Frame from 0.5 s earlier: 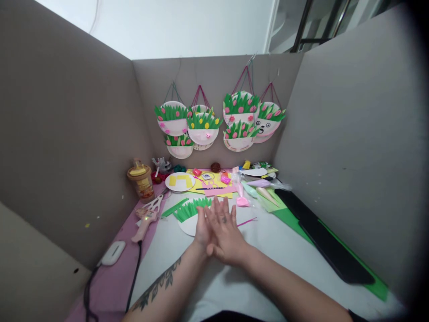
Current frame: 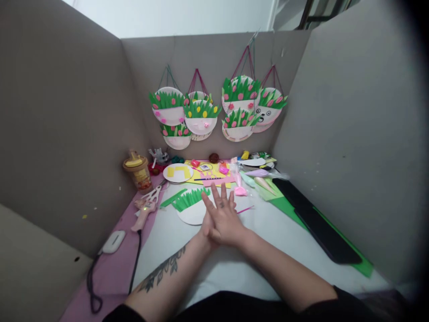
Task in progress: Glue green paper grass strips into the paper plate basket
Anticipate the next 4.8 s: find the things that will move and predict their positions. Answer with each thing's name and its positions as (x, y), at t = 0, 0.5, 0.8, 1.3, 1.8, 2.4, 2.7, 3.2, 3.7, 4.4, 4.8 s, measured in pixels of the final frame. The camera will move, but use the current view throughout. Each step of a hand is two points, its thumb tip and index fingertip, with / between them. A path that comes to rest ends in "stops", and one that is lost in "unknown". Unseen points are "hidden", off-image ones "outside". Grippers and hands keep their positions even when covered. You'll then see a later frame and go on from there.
small pink clay ball: hidden hidden hidden (216, 216) (215, 217) (208, 207) (213, 204) (205, 207) (203, 209) (200, 210) (204, 210)

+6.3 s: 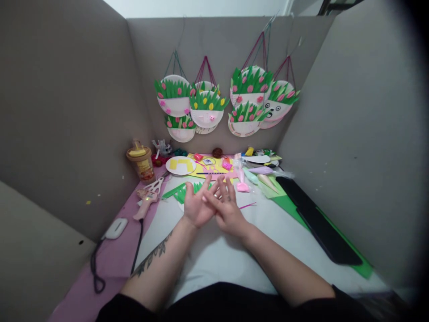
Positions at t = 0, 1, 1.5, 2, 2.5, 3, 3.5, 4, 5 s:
small pink clay ball: (204, 199) (198, 202) (201, 198) (202, 202) (206, 195) (201, 201) (206, 202) (219, 191) (210, 127)
left hand: (185, 179)/(209, 171) (185, 181)/(202, 175) (188, 183)/(204, 175) (187, 180)/(207, 173) (186, 178)/(208, 172) (189, 180)/(206, 175) (194, 181)/(212, 178) (218, 188)/(220, 192) (203, 187)/(208, 189)
right hand: (221, 211)/(204, 196) (216, 216)/(197, 202) (221, 210)/(206, 190) (216, 212)/(200, 201) (219, 210)/(203, 194) (212, 210)/(202, 197) (208, 204)/(206, 199) (222, 194)/(219, 188) (211, 129)/(212, 129)

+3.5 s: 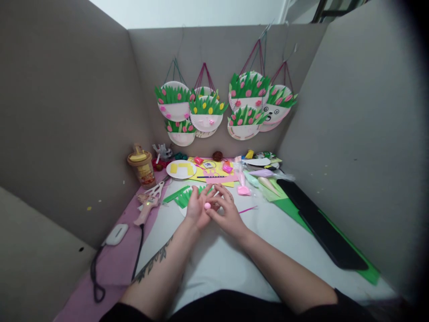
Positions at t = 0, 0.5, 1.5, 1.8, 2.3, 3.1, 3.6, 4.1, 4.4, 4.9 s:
small pink clay ball: (207, 206) (220, 195) (210, 131) (208, 129) (209, 128) (209, 128) (208, 128) (210, 152) (256, 191) (270, 195)
left hand: (194, 185)/(212, 182) (219, 192)/(221, 196) (204, 191)/(209, 193) (205, 192)/(209, 194) (205, 193)/(210, 194) (205, 193)/(209, 194) (205, 193)/(210, 194) (200, 187)/(206, 188) (231, 204)/(230, 201) (248, 192)/(246, 187)
right hand: (209, 208)/(207, 204) (222, 198)/(220, 192) (211, 132)/(212, 132) (210, 129)/(211, 130) (210, 128)/(212, 129) (210, 127)/(211, 129) (210, 127)/(211, 128) (210, 151)/(210, 152) (256, 194)/(256, 186) (280, 181)/(271, 188)

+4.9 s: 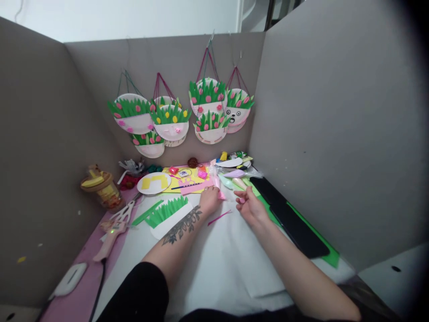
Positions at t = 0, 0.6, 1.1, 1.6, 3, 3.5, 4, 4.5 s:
small pink clay ball: (239, 199) hidden hidden hidden hidden hidden hidden (193, 215)
clear bag of pink clay: (221, 195) (191, 211) (183, 218) (191, 221) (190, 218) (189, 228) (188, 226) (186, 225)
left hand: (222, 198)/(220, 193) (187, 211)/(191, 203) (180, 217)/(185, 210) (190, 219)/(194, 217) (193, 230)/(187, 208) (187, 227)/(192, 217) (191, 230)/(188, 224) (192, 230)/(187, 222)
right hand: (246, 184)/(240, 192) (203, 209)/(203, 210) (193, 215)/(195, 217) (191, 220)/(192, 223) (193, 220)/(192, 223) (194, 219)/(196, 222) (192, 219)/(194, 211) (193, 215)/(196, 207)

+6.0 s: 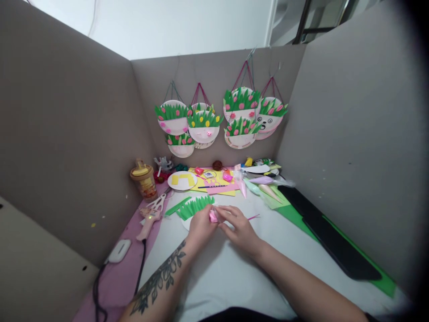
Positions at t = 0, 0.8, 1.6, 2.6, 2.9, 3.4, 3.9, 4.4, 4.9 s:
clear bag of pink clay: (214, 216) (219, 219) (218, 217) (218, 215) (223, 218) (225, 221) (223, 216) (225, 220) (225, 221)
left hand: (219, 218)/(217, 213) (215, 219)/(216, 220) (216, 216)/(214, 218) (223, 219)/(218, 211) (220, 212)/(220, 216) (221, 215)/(223, 217) (216, 211)/(218, 216) (218, 215)/(219, 219) (221, 219)/(223, 223)
right hand: (223, 222)/(216, 207) (226, 212)/(230, 216) (227, 210)/(230, 211) (227, 212)/(229, 212) (230, 212)/(231, 210) (230, 216)/(229, 213) (230, 212)/(231, 209) (234, 214)/(237, 212) (229, 217)/(225, 213)

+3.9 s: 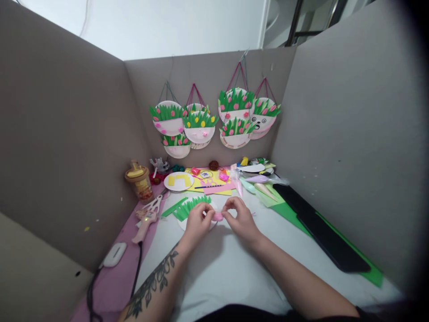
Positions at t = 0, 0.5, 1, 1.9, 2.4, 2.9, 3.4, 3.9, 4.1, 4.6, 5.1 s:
clear bag of pink clay: (219, 216) (221, 221) (221, 222) (224, 223) (222, 226) (220, 221) (217, 223) (257, 184) (247, 178) (229, 167) (229, 167)
left hand: (213, 212)/(214, 217) (214, 216)/(215, 220) (217, 220)/(220, 224) (214, 215)/(214, 220) (216, 220)/(217, 225) (212, 215)/(213, 221) (224, 223)/(225, 219) (212, 215)/(212, 221) (209, 211)/(209, 217) (184, 205)/(184, 201) (181, 226)/(177, 222)
right hand: (226, 213)/(227, 210) (230, 214)/(233, 213) (225, 218)/(222, 214) (231, 213)/(236, 211) (224, 219)/(223, 223) (227, 215)/(228, 219) (222, 217)/(223, 218) (263, 181)/(266, 183) unknown

